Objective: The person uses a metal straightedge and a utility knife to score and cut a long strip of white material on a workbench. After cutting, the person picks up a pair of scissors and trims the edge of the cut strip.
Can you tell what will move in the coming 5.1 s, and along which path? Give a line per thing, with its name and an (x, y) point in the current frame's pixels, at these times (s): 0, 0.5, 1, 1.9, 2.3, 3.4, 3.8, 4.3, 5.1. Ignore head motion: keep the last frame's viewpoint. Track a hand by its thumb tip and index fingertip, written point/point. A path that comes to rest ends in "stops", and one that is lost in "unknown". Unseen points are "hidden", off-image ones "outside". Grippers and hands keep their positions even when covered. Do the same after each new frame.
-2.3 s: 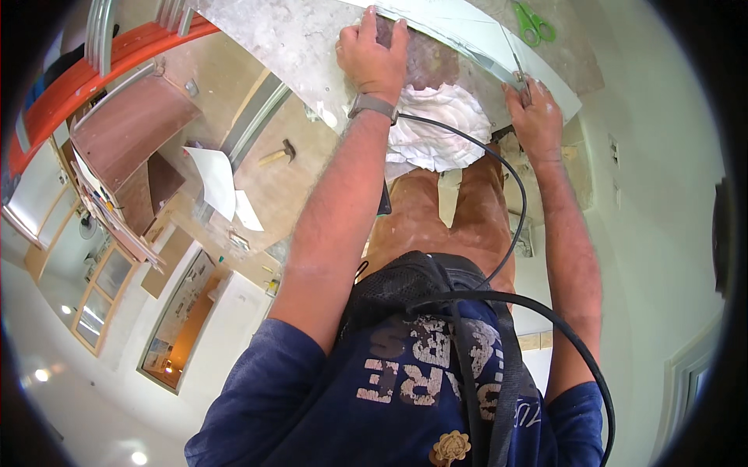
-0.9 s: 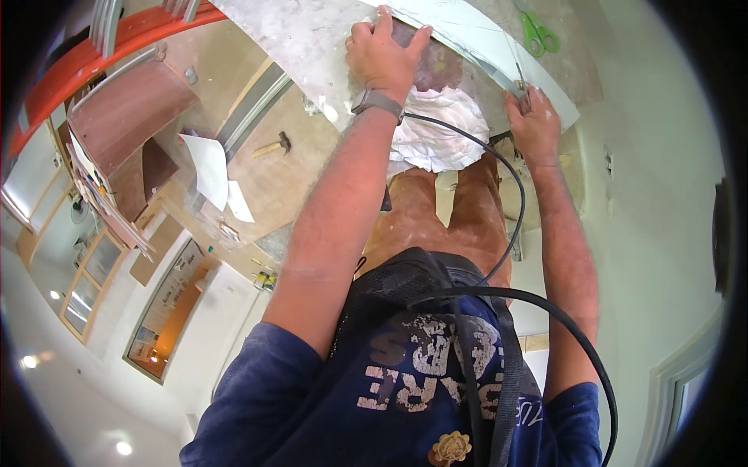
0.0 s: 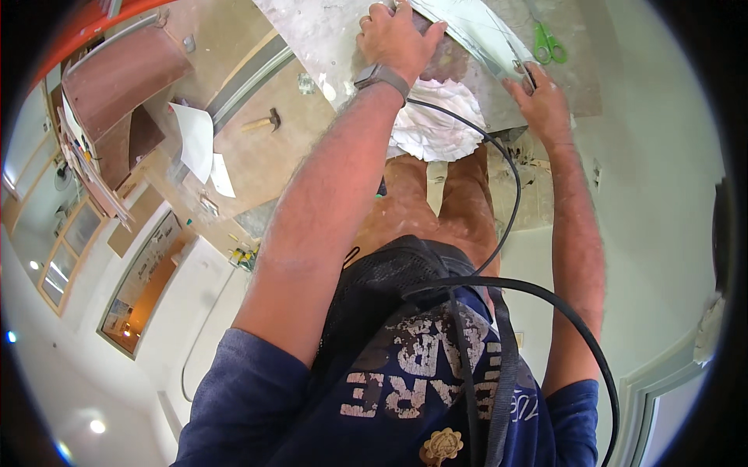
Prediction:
utility knife: (524, 72) (520, 74) (524, 76) (447, 7) (443, 7) (495, 54) (515, 70) (450, 6) (446, 12)
metal straightedge: (456, 35) (460, 37) (462, 38) (463, 37) (457, 37) (472, 54) (476, 53) (466, 41) (463, 39)
right hand: (507, 78)/(518, 68) (509, 79)/(514, 74) (510, 79)/(515, 76) (475, 26)/(469, 17) (472, 26)/(465, 15) (520, 73)/(513, 65) (538, 91)/(531, 85) (474, 25)/(475, 20) (473, 30)/(470, 24)

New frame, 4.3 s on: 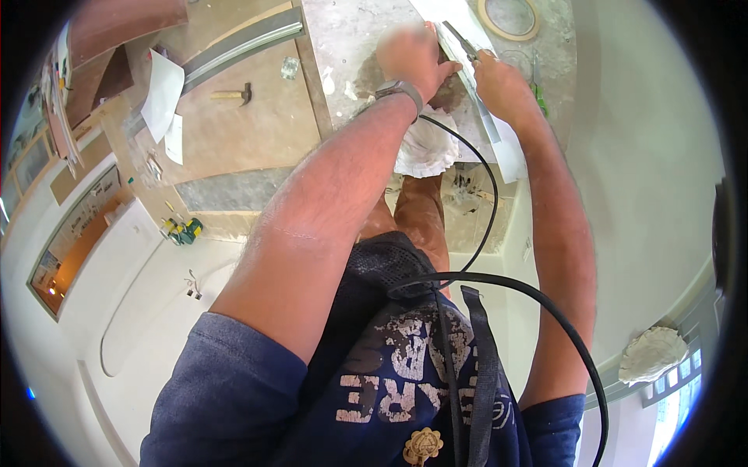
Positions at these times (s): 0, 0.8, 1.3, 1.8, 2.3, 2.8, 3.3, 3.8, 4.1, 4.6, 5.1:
utility knife: (467, 47) (462, 51) (491, 108) (471, 58) (460, 44) (460, 47) (485, 91) (499, 122) (486, 75) (461, 45) (470, 60)
right hand: (481, 70)/(482, 65) (479, 73)/(477, 67) (505, 128)/(502, 121) (483, 88)/(482, 81) (472, 71)/(474, 62) (470, 73)/(474, 64) (500, 117)/(495, 108) (513, 143)/(510, 139) (497, 102)/(497, 98) (474, 71)/(476, 64) (483, 87)/(482, 79)

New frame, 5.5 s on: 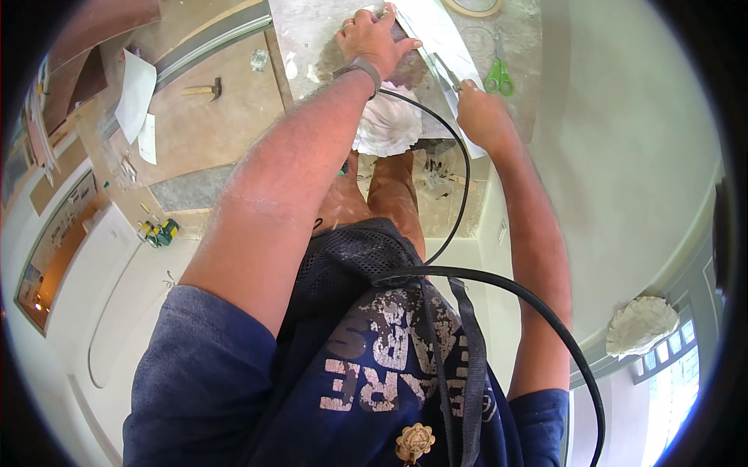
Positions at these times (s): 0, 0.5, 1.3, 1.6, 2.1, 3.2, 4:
utility knife: (453, 79) (464, 99) (463, 120) (477, 153) (484, 159) (487, 169) (482, 154)
metal straightedge: (429, 61) (436, 66) (429, 73) (442, 99) (448, 109) (454, 112) (441, 108)
long white strip: (444, 42) (444, 42) (444, 42) (444, 42) (444, 42) (444, 42) (484, 112)
left hand: (416, 41)/(390, 7) (414, 37)/(390, 3) (409, 48)/(385, 14) (417, 76)/(404, 47) (424, 86)/(416, 59) (427, 84)/(418, 61) (419, 79)/(413, 55)
right hand: (469, 101)/(465, 94) (477, 118)/(476, 113) (453, 129)/(465, 121) (462, 157)/(474, 150) (469, 164)/(480, 158) (473, 164)/(482, 159) (467, 157)/(458, 160)

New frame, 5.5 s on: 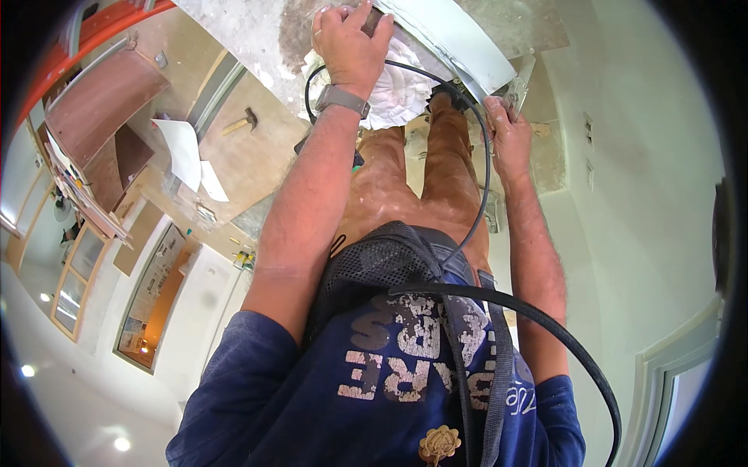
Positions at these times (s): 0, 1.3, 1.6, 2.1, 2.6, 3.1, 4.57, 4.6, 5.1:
utility knife: (517, 93) (502, 72) (505, 73) (504, 74) (505, 74) (505, 73) outside outside outside
metal straightedge: (430, 46) (419, 31) (415, 32) (416, 33) (420, 35) (420, 34) (422, 39) (421, 38) (412, 25)
long white strip: (453, 28) (436, 12) outside stops
left hand: (388, 20)/outside (371, 1)/outside (376, 7)/outside (378, 11)/outside (379, 11)/outside (376, 6)/outside (398, 12)/outside stops
right hand: (490, 100)/(484, 104) (473, 81)/(467, 85) (476, 87)/(470, 91) (478, 87)/(471, 92) (477, 89)/(473, 91) (478, 87)/(471, 91) (439, 16)/(436, 8) (439, 16)/(436, 7) (428, 16)/(427, 7)

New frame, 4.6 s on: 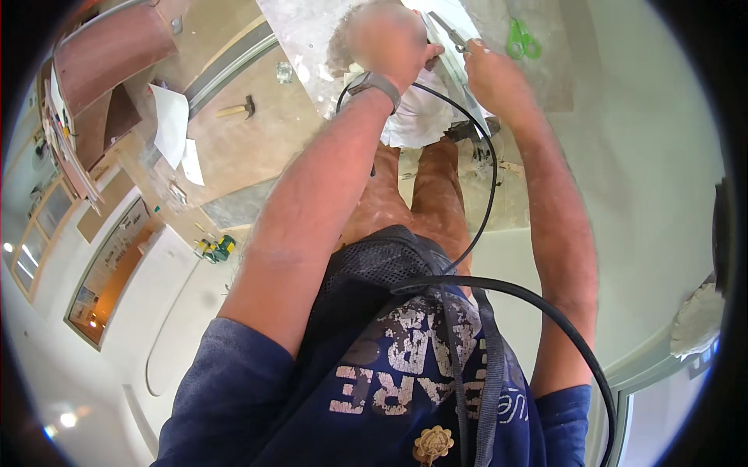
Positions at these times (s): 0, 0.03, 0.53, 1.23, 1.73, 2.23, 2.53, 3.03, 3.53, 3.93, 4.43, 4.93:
utility knife: (455, 37) (453, 36) (448, 36) (478, 86) (487, 67) (452, 31) (452, 38) (477, 84) (491, 88) (454, 26) (451, 29) (478, 88)
metal straightedge: (451, 77) (451, 76) (446, 62) (453, 75) (453, 70) (454, 69) (454, 69) (455, 71) (456, 70) (453, 67) (454, 69) (457, 73)
right hand: (474, 63)/(472, 54) (475, 64)/(472, 53) (467, 61)/(466, 52) (493, 113)/(489, 102) (498, 98)/(497, 91) (470, 59)/(468, 49) (470, 65)/(469, 57) (495, 111)/(493, 103) (504, 113)/(504, 109) (472, 53)/(473, 52) (464, 55)/(464, 45) (494, 114)/(493, 107)

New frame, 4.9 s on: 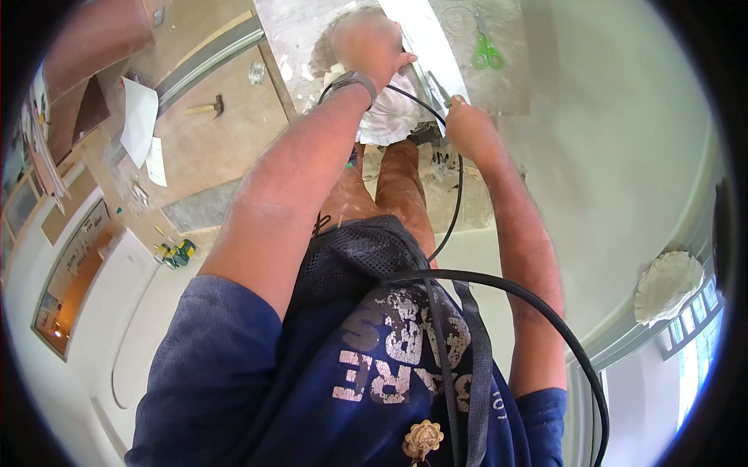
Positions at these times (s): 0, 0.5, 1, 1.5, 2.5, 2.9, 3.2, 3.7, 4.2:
utility knife: (443, 93) (474, 135) (463, 152) (464, 156) (467, 152) (477, 150) (447, 105) (470, 143) (474, 123)
metal straightedge: (424, 79) (422, 83) (425, 108) (431, 112) stops
left hand: (413, 57)/(395, 27) (409, 60)/(393, 28) (413, 90)/(401, 59) (417, 92)/(407, 65) stops
right hand: (456, 116)/(455, 110) (454, 141)/(457, 140) (444, 158)/(442, 159) (446, 161)/(444, 162) (448, 159)/(446, 161) (467, 160)/(465, 156) (453, 124)/(454, 117) (456, 148)/(463, 145) (460, 133)/(466, 126)

